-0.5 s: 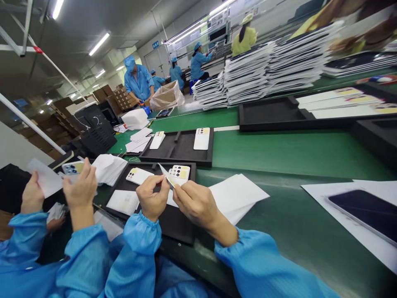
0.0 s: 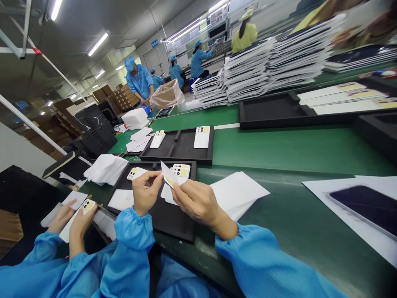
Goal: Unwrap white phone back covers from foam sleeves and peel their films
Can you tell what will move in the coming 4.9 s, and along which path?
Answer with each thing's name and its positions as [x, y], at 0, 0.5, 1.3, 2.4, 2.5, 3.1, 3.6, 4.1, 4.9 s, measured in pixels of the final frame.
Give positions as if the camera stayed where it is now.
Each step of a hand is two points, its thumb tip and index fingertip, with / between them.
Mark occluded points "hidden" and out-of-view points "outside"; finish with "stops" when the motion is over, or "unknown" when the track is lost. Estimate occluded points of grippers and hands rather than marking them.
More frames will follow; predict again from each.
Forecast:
white phone back cover in foam sleeve: [170, 175] [174, 173] [176, 174] stops
left hand: [162, 174]/[164, 173] [159, 175]/[160, 175] [163, 176]/[164, 176] [175, 180]/[171, 171] [175, 181]/[175, 173] [174, 182]/[174, 175] [172, 182]/[173, 178] stops

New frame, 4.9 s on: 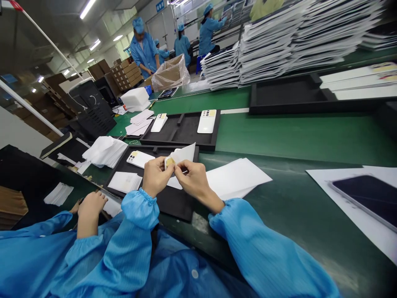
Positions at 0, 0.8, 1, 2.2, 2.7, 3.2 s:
left hand: [174, 165]/[175, 162] [175, 164]/[175, 166] [175, 164]/[175, 165] [170, 167]/[163, 162] unknown
right hand: [176, 166]/[176, 172] [177, 165]/[177, 168] [179, 164]/[180, 169] [191, 152]/[193, 153] [190, 152]/[191, 154] [194, 146]/[193, 148]

